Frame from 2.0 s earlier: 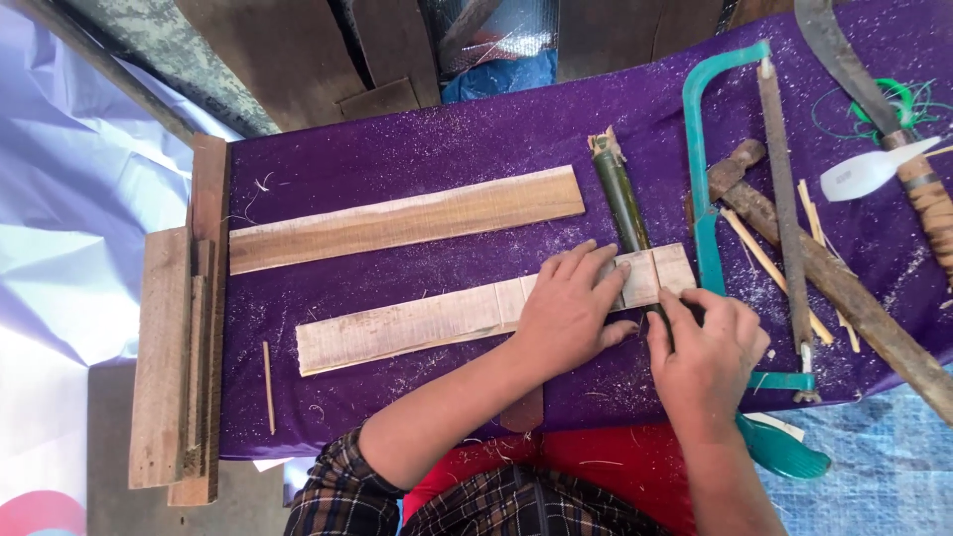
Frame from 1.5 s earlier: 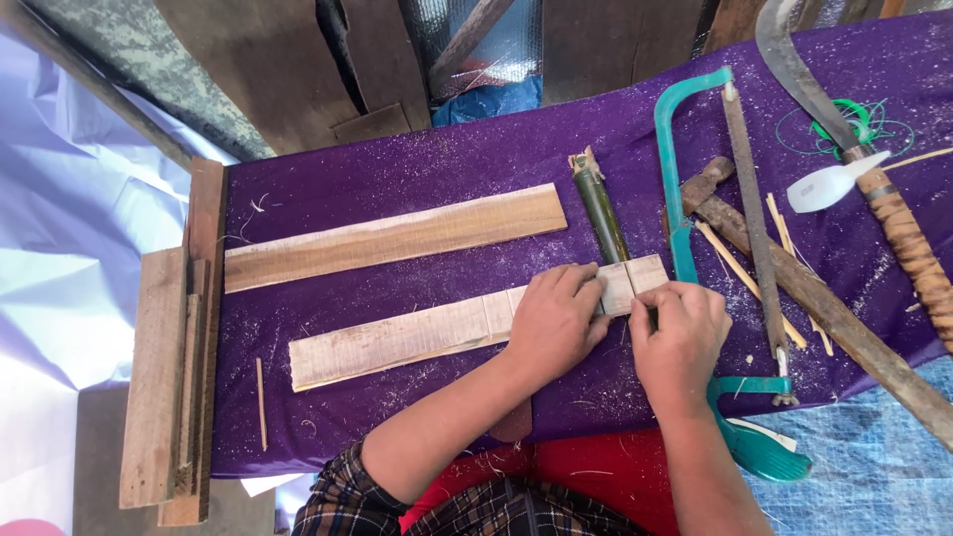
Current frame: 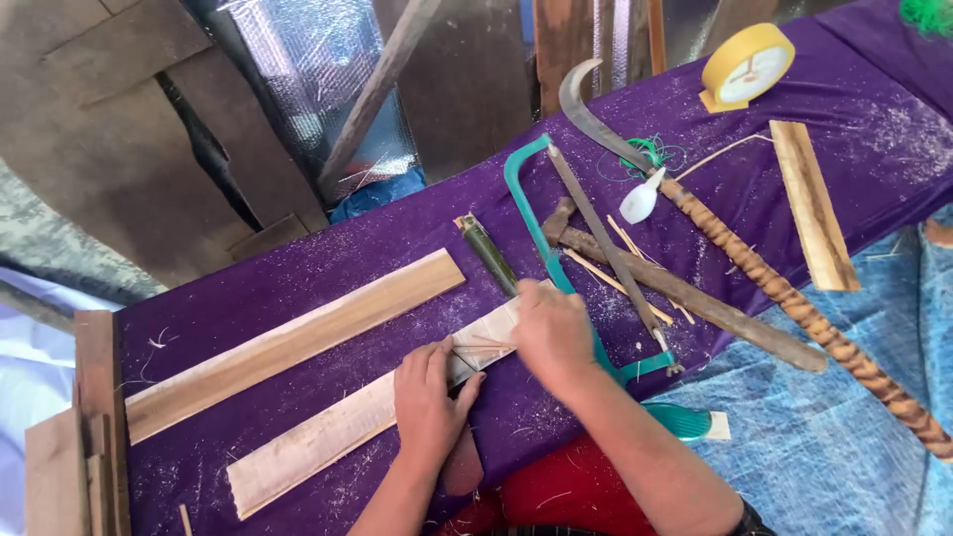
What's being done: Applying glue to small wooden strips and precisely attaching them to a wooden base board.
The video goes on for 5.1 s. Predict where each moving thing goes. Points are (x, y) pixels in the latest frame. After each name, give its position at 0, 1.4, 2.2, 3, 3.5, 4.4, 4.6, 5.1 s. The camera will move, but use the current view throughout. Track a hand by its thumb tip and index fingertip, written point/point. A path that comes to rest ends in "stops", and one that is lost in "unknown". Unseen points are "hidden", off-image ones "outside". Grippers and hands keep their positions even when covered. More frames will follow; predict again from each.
white plastic glue bottle: (640, 201) (661, 267) (594, 398) (599, 295) (585, 290) (577, 290) (585, 290) (562, 364)
small glue bottle cap: hidden hidden (572, 346) (417, 424) (431, 444) (434, 443) (413, 445) hidden
left hand: (481, 373)/(450, 340) (474, 375)/(442, 342) (574, 360)/(580, 363) (423, 426)/(422, 447) (433, 444)/(435, 445) (436, 443)/(437, 439) (420, 441)/(419, 438) (587, 390)/(568, 338)
right hand: (529, 311)/(521, 295) (668, 273)/(650, 256) (613, 403)/(578, 395) (605, 314)/(598, 279) (591, 302)/(579, 271) (585, 301)/(570, 269) (587, 308)/(585, 276) (561, 387)/(583, 358)

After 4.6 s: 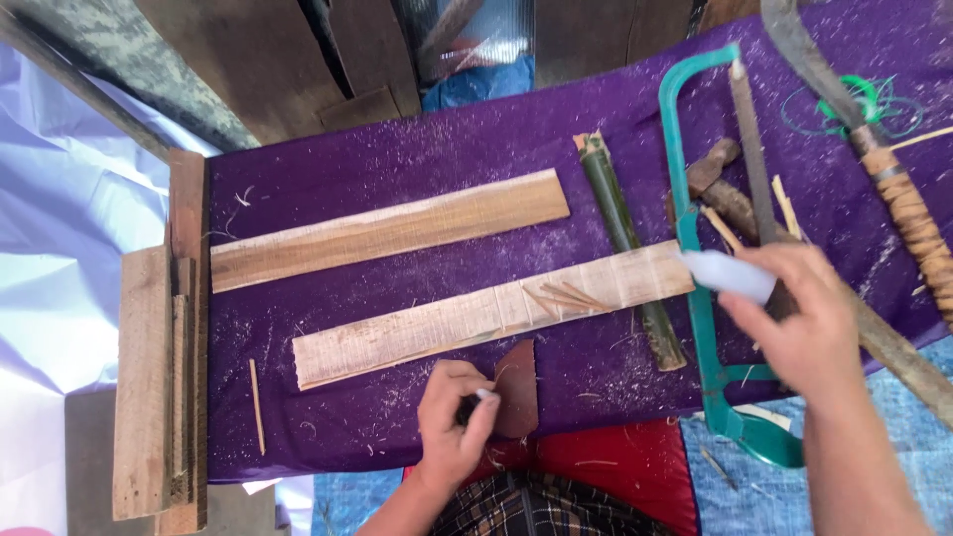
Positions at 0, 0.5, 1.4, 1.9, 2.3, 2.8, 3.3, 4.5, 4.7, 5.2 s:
white plastic glue bottle: (730, 275) (698, 375) (727, 428) (636, 400) (613, 386) (560, 432) (497, 535) (395, 528) outside outside
sickle with long wooden handle: (876, 156) (876, 156) (876, 156) (866, 163) (908, 136) (642, 422) (509, 429) (520, 425) (531, 413) (510, 446)
left hand: (493, 393)/(493, 389) (744, 430)/(724, 348) (751, 467)/(739, 431) (649, 399)/(694, 352) (636, 372)/(658, 334) (585, 461)/(612, 390) (520, 511)/(534, 455) outside/(434, 511) outside/(437, 486) outside/(416, 521)
right hand: (726, 299)/(740, 260) (683, 394)/(726, 373) (772, 403)/(774, 407) (864, 214)/(920, 188) (944, 231)/outside (690, 534)/(690, 493) (534, 535)/(549, 431) (463, 517)/(444, 421) (465, 505)/(447, 413) outside/(425, 430)

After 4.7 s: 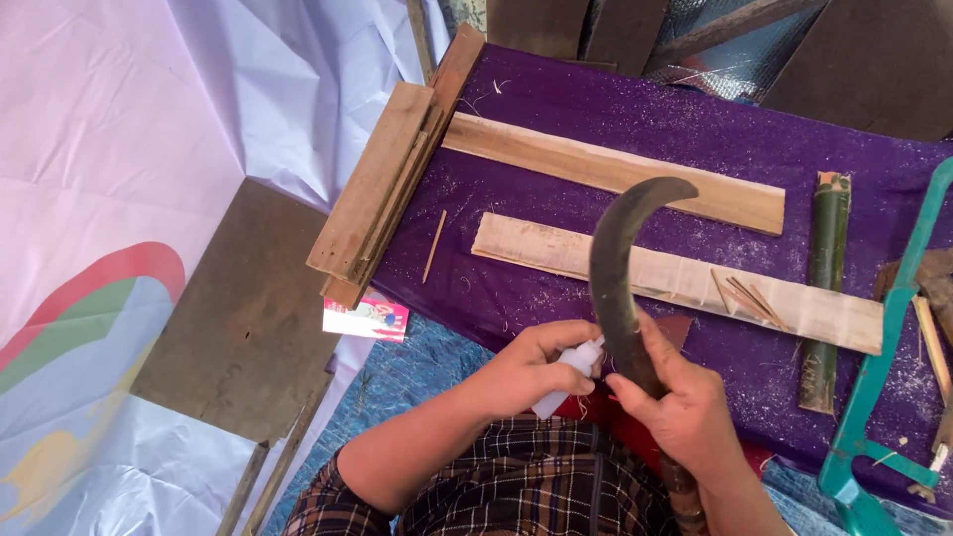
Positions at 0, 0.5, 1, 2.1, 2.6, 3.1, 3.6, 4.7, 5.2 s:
white plastic glue bottle: (566, 378) (545, 379) (536, 393) (528, 375) (523, 379) (518, 392) (512, 378) (497, 379) (510, 373)
sickle with long wooden handle: (643, 380) (607, 395) (605, 393) (585, 398) (587, 398) (583, 394) (571, 397) (574, 395) (583, 395)
left hand: (588, 387)/(615, 356) (568, 374)/(589, 371) (565, 378)/(582, 376) (545, 362)/(582, 343) (553, 372)/(578, 359) (542, 371)/(562, 363) (536, 348)/(559, 349) (530, 352)/(550, 356) (530, 350)/(541, 333)
right hand: (609, 392)/(634, 315) (587, 406)/(612, 316) (582, 405)/(596, 327) (562, 407)/(590, 316) (572, 407)/(590, 320) (565, 397)/(576, 324) (555, 403)/(569, 320) (554, 404)/(559, 329) (573, 406)/(574, 331)

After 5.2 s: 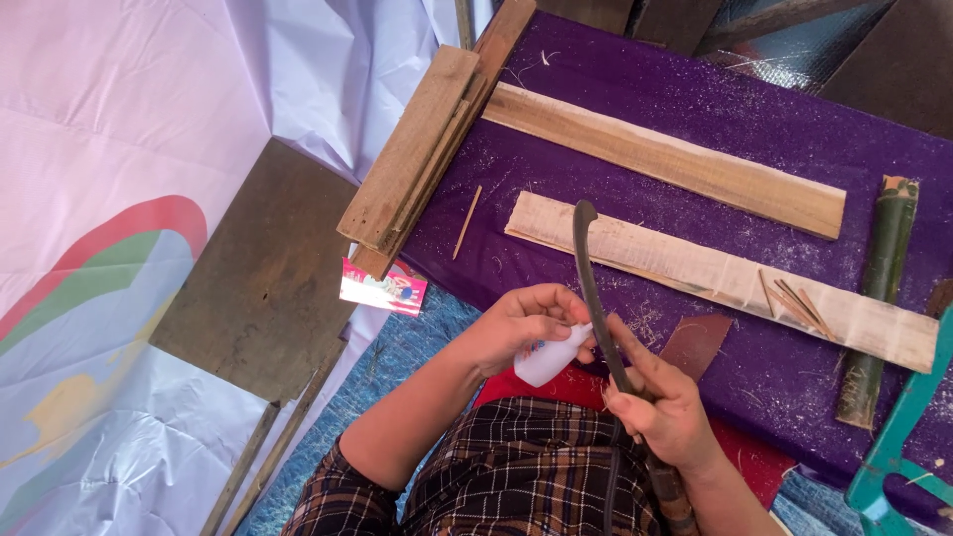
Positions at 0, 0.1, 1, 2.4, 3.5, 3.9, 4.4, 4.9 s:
white plastic glue bottle: (548, 357) (551, 357) (547, 380) (567, 373) (601, 375) (683, 391) (733, 414) (692, 382)
sickle with long wooden handle: (624, 387) (621, 387) (609, 389) (637, 396) (876, 495) outside outside outside
left hand: (571, 336)/(584, 320) (573, 337)/(583, 324) (571, 360)/(591, 338) (585, 349)/(583, 344) (616, 357)/(620, 340) (697, 367)/(705, 359) (751, 390)/(761, 385) (692, 371)/(712, 366)
right hand: (610, 396)/(617, 320) (606, 398)/(620, 313) (585, 396)/(599, 318) (613, 378)/(593, 311) (887, 508)/(828, 413) outside outside outside

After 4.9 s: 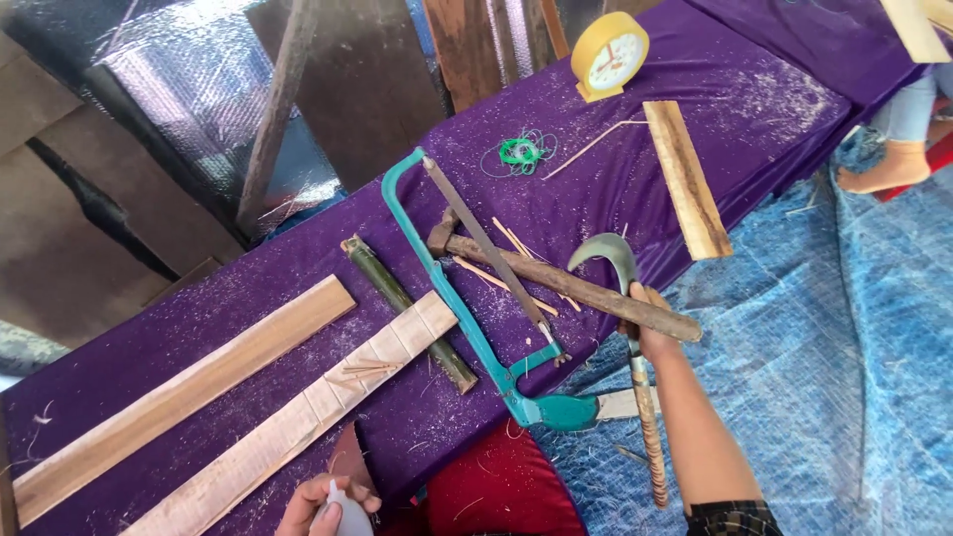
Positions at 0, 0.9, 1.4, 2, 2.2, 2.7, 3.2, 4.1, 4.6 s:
white plastic glue bottle: (345, 515) (387, 475) (393, 444) (474, 325) (462, 312) (444, 302) (440, 303) (457, 321) (498, 336)
sickle with long wooden handle: (634, 350) (605, 326) stops
left hand: (338, 508)/(346, 486) (354, 466)/(362, 447) (360, 444)/(370, 412) (253, 499)/(252, 484) (232, 519)/(223, 505) (229, 515)/(219, 503) (228, 515)/(219, 503) (258, 495)/(216, 483) (238, 485)/(227, 466)
right hand: (631, 284)/(635, 297) (481, 528)/(476, 454) (407, 470)/(416, 424) (474, 346)/(480, 313) (464, 329)/(465, 294) (451, 320)/(442, 284) (448, 319)/(439, 281) (465, 340)/(457, 297) (502, 354)/(507, 306)

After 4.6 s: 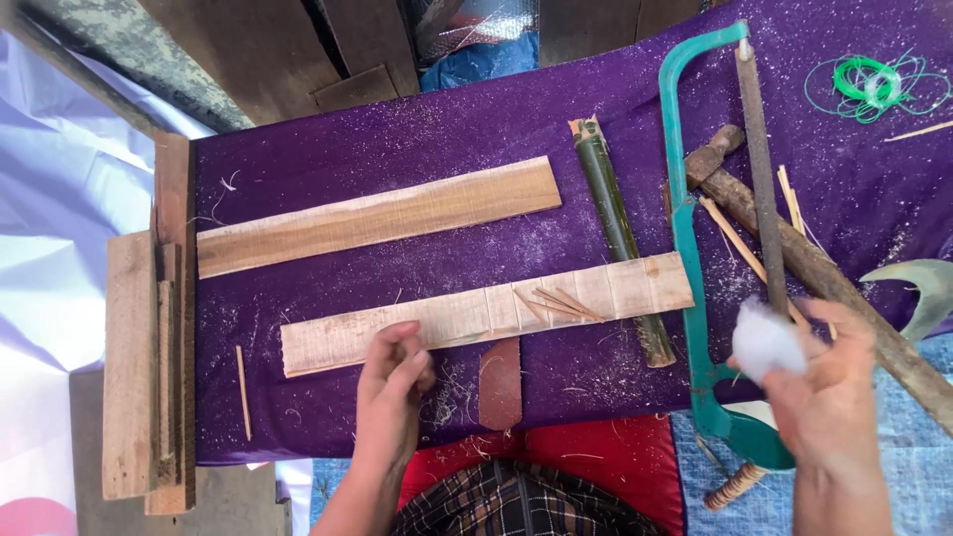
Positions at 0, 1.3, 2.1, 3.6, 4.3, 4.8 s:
white plastic glue bottle: (767, 342) (724, 324) (729, 323) (435, 377) stops
small thin wooden strip: hidden hidden hidden (575, 302) (652, 274) (647, 274)
left hand: (427, 359)/(418, 333) (445, 395)/(436, 361) (452, 387)/(450, 367) (446, 388)/(428, 365) stops
right hand: (768, 369)/(798, 313) (725, 352)/(798, 274) (723, 349)/(823, 271) (594, 330)/(601, 323) (658, 294)/(660, 293) (654, 290)/(656, 295)

